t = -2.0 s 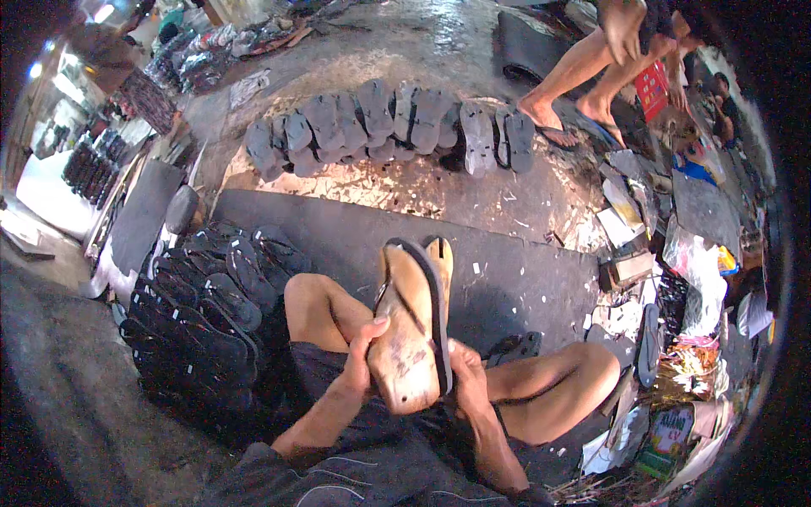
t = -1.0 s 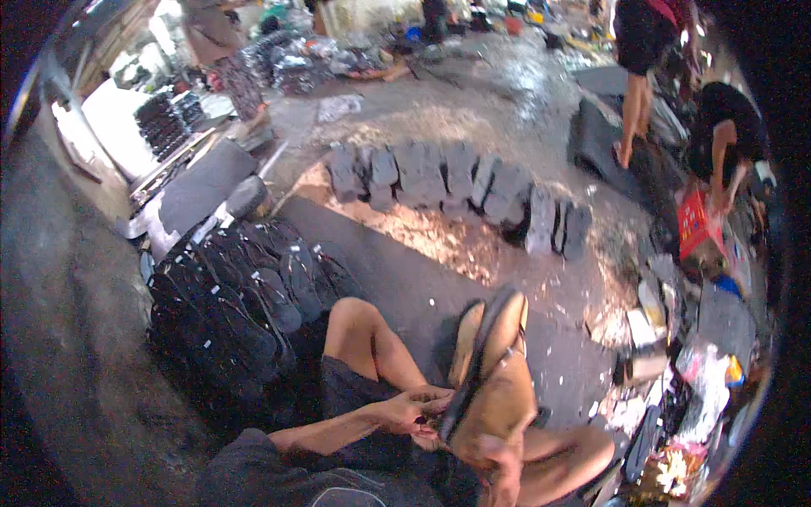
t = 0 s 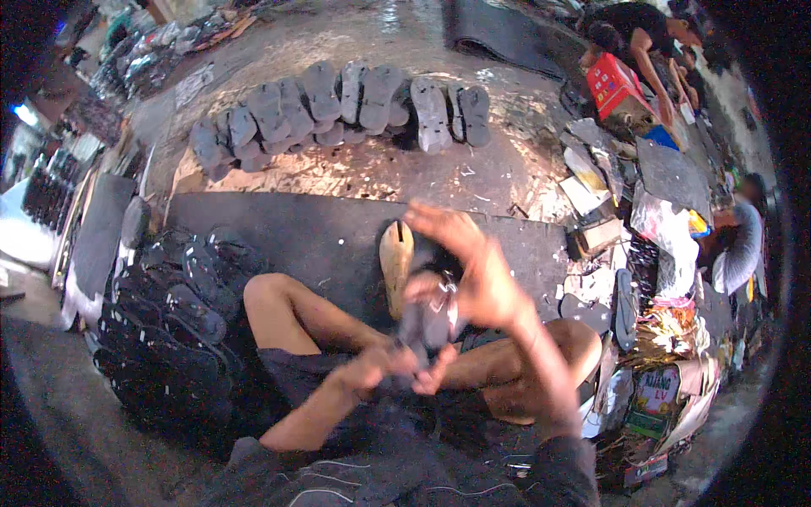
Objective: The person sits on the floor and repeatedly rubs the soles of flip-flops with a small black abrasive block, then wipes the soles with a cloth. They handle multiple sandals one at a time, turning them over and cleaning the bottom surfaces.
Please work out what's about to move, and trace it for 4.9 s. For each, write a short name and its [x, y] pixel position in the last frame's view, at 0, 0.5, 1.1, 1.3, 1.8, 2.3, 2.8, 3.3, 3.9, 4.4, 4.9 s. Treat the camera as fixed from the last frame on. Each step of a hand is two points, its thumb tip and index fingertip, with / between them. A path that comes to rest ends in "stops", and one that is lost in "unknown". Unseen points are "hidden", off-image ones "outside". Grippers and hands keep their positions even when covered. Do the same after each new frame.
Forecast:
black flip-flop: [427, 323] [237, 224] [245, 227] stops
wooden shoe last: [409, 276] [424, 260] [424, 260] [424, 260] [424, 260] [424, 260] [450, 257] [398, 317] [389, 306] [395, 313] [398, 301]
black flip-flop: [474, 114] [480, 113] [346, 262] [402, 323] [458, 353] [400, 310] [304, 253] [336, 274] [364, 306] [378, 301] [409, 303]
left hand: [398, 342]/[449, 347] [247, 225]/[251, 228] [344, 284]/[328, 248] [387, 342]/[405, 327] [421, 379]/[377, 302] [372, 330]/[373, 305] [270, 230]/[258, 205] [287, 232]/[316, 211] [331, 233]/[346, 223] [356, 249]/[347, 224] [330, 259]/[360, 248]
right hand: [417, 285]/[412, 217] [492, 143]/[489, 124] [428, 310]/[444, 287] [426, 341]/[430, 300] [442, 364]/[442, 340] [421, 329]/[425, 302] [465, 290]/[470, 264] [421, 364]/[431, 315] [410, 349]/[421, 307] [410, 364]/[427, 323] [406, 356]/[422, 319]

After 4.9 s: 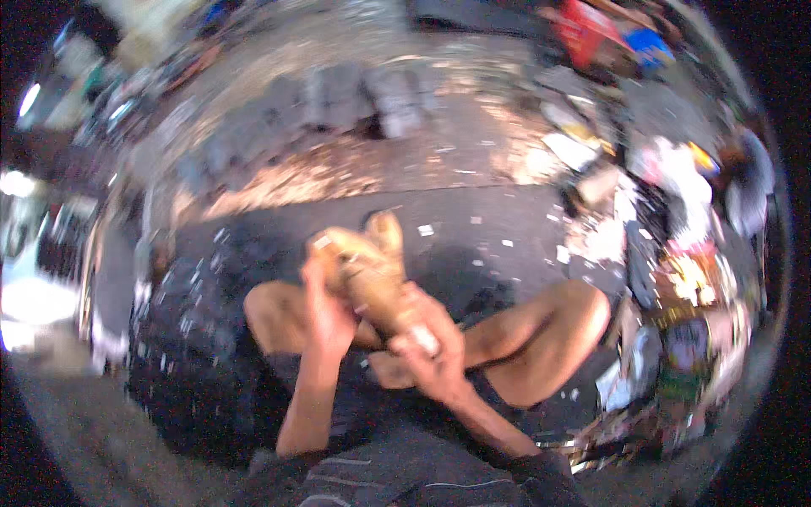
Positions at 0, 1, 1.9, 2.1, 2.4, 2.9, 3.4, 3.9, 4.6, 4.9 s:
wooden shoe last: [376, 289] [387, 300] [434, 298] [394, 292] [393, 270] [448, 233] stops
black flip-flop: [355, 289] [383, 269] [387, 293] [368, 287] [387, 244] [358, 257] [265, 224] [259, 233] [252, 245] [252, 245]
black flip-flop: [397, 99] [397, 99] [397, 99] [397, 99] [397, 99] [397, 99] [397, 99] [357, 156] [357, 306] [374, 316]
left hand: [308, 261]/[339, 245] [384, 292]/[377, 272] [362, 332]/[378, 346] [408, 377]/[412, 377] [353, 282]/[404, 267] [320, 267]/[367, 254] [287, 270]/[283, 263] [283, 266]/[250, 240] [358, 316]/[353, 289] [375, 332]/[343, 302]
right hand: [394, 343]/[403, 302] [434, 314]/[422, 305] [445, 368]/[425, 344] [396, 381]/[425, 276] [388, 345]/[429, 263] [445, 252]/[465, 199] [392, 161]/[390, 117] [431, 179]/[438, 169] [418, 302]/[434, 257] [400, 319]/[404, 283]

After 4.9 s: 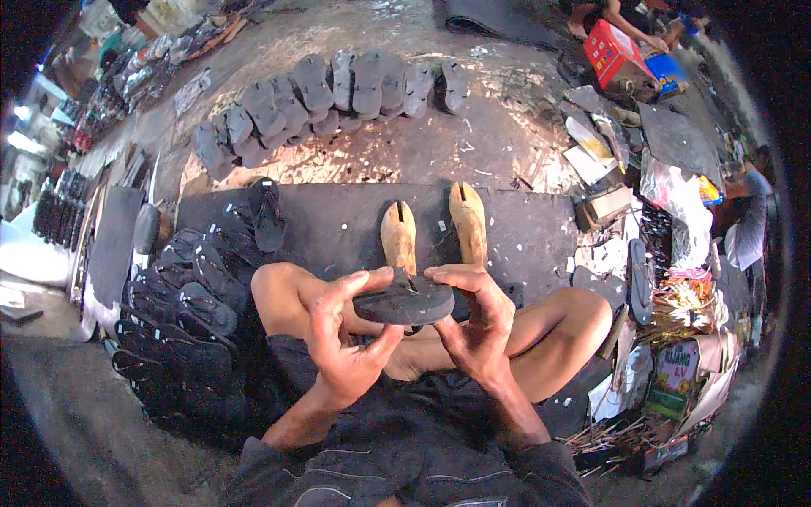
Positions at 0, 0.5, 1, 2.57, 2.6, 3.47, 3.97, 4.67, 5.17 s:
wooden shoe last: [399, 238] [399, 238] [379, 301] [404, 271] [419, 277] [360, 259] [436, 231] stops
black flip-flop: [404, 303] [337, 265] [301, 230] [405, 237] [422, 239] [365, 213] [375, 261] hidden hidden
black flip-flop: [454, 86] [454, 86] [454, 86] [454, 86] [454, 86] [454, 86] [454, 86] [454, 99] [344, 231]
left hand: [401, 319]/[378, 285] [319, 245]/[309, 222] [272, 209]/[265, 188] [415, 284]/[391, 258] [422, 285]/[396, 257] [334, 276]/[338, 257] [368, 316]/[354, 290] [208, 326]/[213, 319] [349, 255]/[318, 235]
right hand: [425, 309]/[437, 273] [410, 256]/[427, 232] [423, 360]/[419, 294] [403, 347]/[447, 277] [390, 361]/[454, 269] [374, 337]/[416, 267] [409, 225]/[413, 215] [470, 104]/[484, 100] [437, 234]/[434, 222]

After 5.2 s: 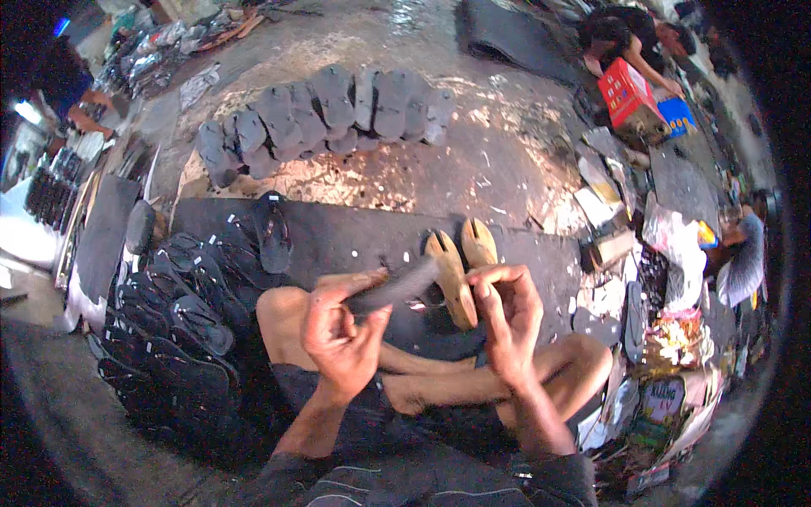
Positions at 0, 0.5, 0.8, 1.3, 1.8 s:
black flip-flop: [395, 286] [456, 360] [453, 363] [446, 378] [426, 352]
left hand: [386, 301]/[356, 279] [429, 361]/[439, 349] [418, 367]/[441, 349] [418, 387]/[437, 390] [418, 384]/[431, 386]
right hand: [474, 286]/[471, 272] [460, 361]/[473, 319] [459, 369]/[455, 327] [456, 362]/[451, 353] [442, 339]/[441, 331]

